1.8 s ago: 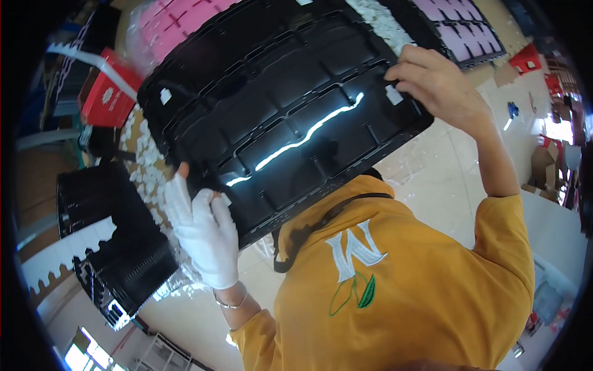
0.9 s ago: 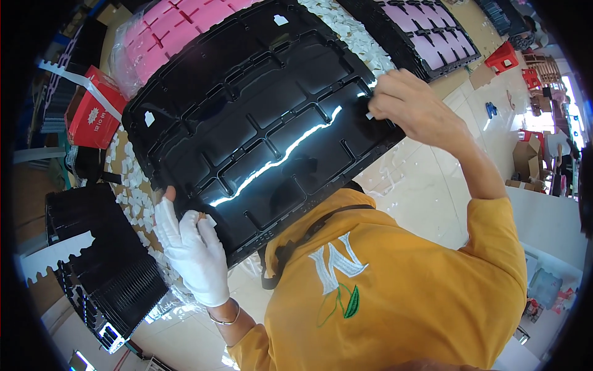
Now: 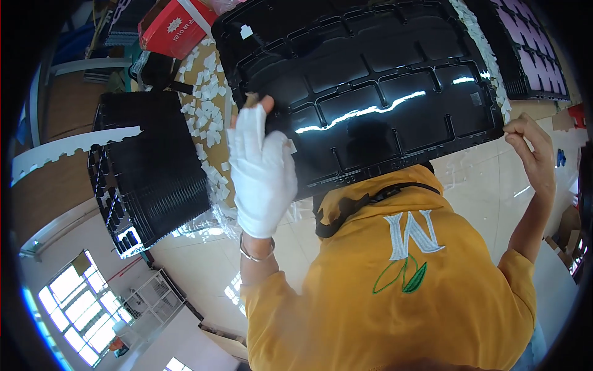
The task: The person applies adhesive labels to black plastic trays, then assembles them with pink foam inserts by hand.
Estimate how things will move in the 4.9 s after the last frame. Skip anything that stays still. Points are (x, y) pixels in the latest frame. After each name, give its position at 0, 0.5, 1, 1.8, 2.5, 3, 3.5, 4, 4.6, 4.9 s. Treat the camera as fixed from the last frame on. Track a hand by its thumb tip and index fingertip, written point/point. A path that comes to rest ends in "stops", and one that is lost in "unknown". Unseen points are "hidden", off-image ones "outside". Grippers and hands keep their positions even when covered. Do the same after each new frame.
small white label backing: outside outside outside outside outside (441, 6) (473, 31) hidden hidden hidden
small white label backing: (246, 32) (246, 32) (246, 32) (246, 32) (246, 32) (246, 32) (247, 33) (246, 32) (216, 42) hidden
left hand: (280, 147)/(282, 142) (195, 188)/(188, 171) (233, 43)/(231, 29) (242, 44)/(240, 35) (236, 37)/(240, 25) (227, 32)/(226, 23) (240, 36)/(240, 34) (240, 33)/(239, 31) (207, 48)/(204, 44) (184, 57)/(184, 40)
right hand: (507, 138)/(510, 133) (491, 46)/(489, 43) outside outside outside (498, 40)/(491, 28) (481, 42)/(474, 26) (485, 50)/(480, 41) (490, 64)/(484, 53) outside

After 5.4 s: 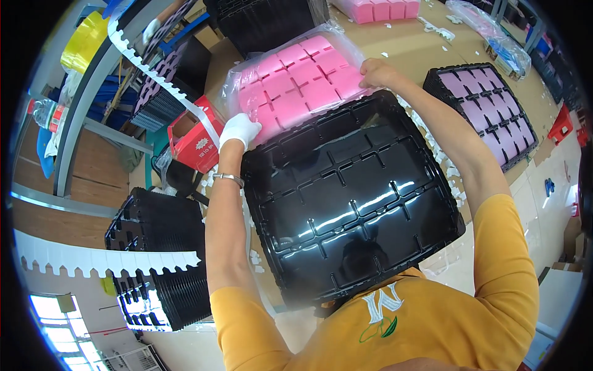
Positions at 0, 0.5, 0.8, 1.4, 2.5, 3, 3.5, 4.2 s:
pink foam insert sheet: (298, 85) (300, 85) (291, 85) (292, 62) (335, 171) (339, 186) (340, 191) (342, 195)
left hand: (257, 123)/(248, 125) (247, 120)/(243, 123) (248, 108)/(236, 107) (278, 97)/(249, 80) (257, 251)/(259, 247) (283, 279)/(285, 273) (286, 281)/(288, 277) (291, 289)/(294, 282)
right hand: (362, 86)/(365, 80) (364, 72)/(370, 71) (333, 44)/(337, 50) (308, 2)/(294, 2) (433, 155)/(430, 153) (445, 183)/(433, 161) (453, 190)/(441, 169) (455, 202)/(443, 182)

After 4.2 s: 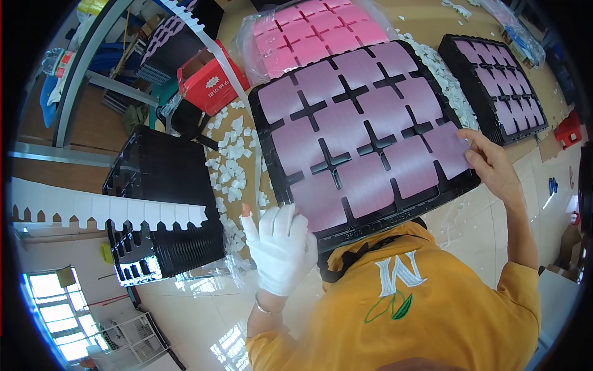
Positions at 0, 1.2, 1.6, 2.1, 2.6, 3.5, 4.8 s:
left hand: (298, 232)/(302, 222) (339, 251)/(309, 209) (318, 249)/(272, 204) (325, 239)/(286, 204) (329, 243)/(288, 208) (347, 251)/(311, 212) (282, 133)/(271, 119)
right hand: (470, 156)/(459, 135) (490, 153)/(482, 131) (469, 157)/(465, 135) (471, 135)/(468, 115) (496, 154)/(484, 137) (439, 209)/(444, 168) (400, 98)/(397, 78)

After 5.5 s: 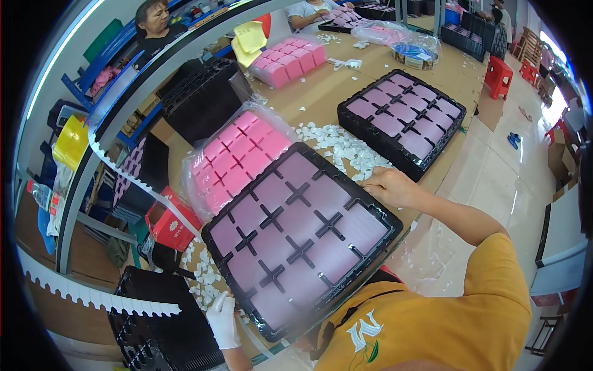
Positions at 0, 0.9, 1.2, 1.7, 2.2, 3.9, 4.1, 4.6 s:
black plastic tray: (295, 237) (293, 225) (316, 181) (395, 120) (399, 123) (395, 118) stops
pink foam insert sheet: (295, 235) (286, 230) (305, 189) (395, 117) stops
blue label reel: (113, 95) (113, 95) (113, 95) (113, 95) (113, 95) (113, 95) (113, 95) (99, 110)
left hand: (228, 298)/(227, 291) (196, 303)/(192, 281) (194, 251)/(187, 225) (369, 144)/(359, 137) (386, 149)/(380, 153) (233, 180)/(216, 172) (161, 201)/(149, 198) (153, 251)/(157, 249)
right hand: (367, 191)/(363, 188) (374, 194)/(359, 194) (400, 172)/(387, 166) (443, 91)/(441, 86) (437, 88)/(438, 83) (452, 90)/(453, 81) (435, 70)/(432, 62) (97, 118)/(89, 111)

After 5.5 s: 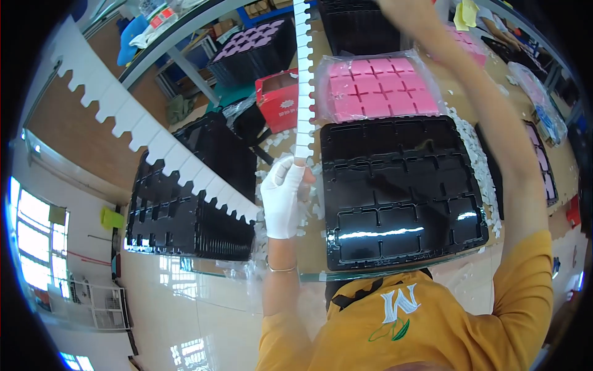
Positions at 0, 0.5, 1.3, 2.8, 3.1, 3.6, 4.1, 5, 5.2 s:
white adhesive label strip: (304, 83) (314, 93) (299, 101) (289, 140) (298, 120) (305, 97) (298, 48) (300, 69) (297, 69)
small white adhesive label: hidden (320, 149) (342, 150) stops
small white adhesive label: hidden hidden hidden hidden hidden (307, 129) (448, 138) stops
left hand: (301, 163)/(306, 162) (320, 160)/(317, 155) (304, 153)/(305, 146) (292, 137)/(300, 142) (301, 143)/(308, 144) (299, 148)/(296, 139) (275, 135)/(280, 137) (302, 141)/(303, 140) (286, 141)/(281, 136)
right hand: outside (325, 145)/(327, 153) (340, 145)/(340, 143) (351, 228)/(352, 220) (345, 197)/(351, 192) (308, 125)/(320, 132) (446, 138)/(447, 133) (303, 116)/(313, 122) (314, 118)/(325, 127)

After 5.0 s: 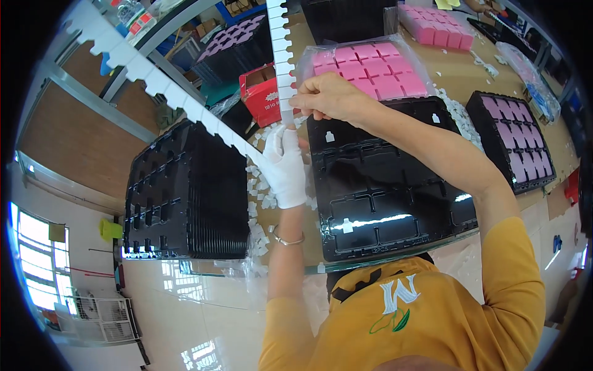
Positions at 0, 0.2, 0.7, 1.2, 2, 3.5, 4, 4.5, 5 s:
white adhesive label strip: (282, 56) (279, 56) (307, 27) stops
small white adhesive label: (287, 104) (297, 108) (466, 199) (457, 201) (464, 200) (468, 198) (462, 199) (459, 214) (458, 207)
left hand: (290, 129)/(292, 128) (275, 130)/(270, 126) (255, 206)/(241, 196) (299, 226)/(300, 216) (332, 230)/(331, 224) (275, 216)/(280, 202) (275, 204)/(274, 192) (283, 199)/(279, 187) (298, 146)/(296, 136)
right hand: (289, 104)/(300, 109) (300, 105)/(312, 113) (471, 192)/(474, 189) (471, 213)/(465, 198) (475, 206)/(469, 190) (476, 207)/(477, 200) (468, 198)/(471, 193) (469, 207)/(473, 205) (446, 124)/(440, 118)

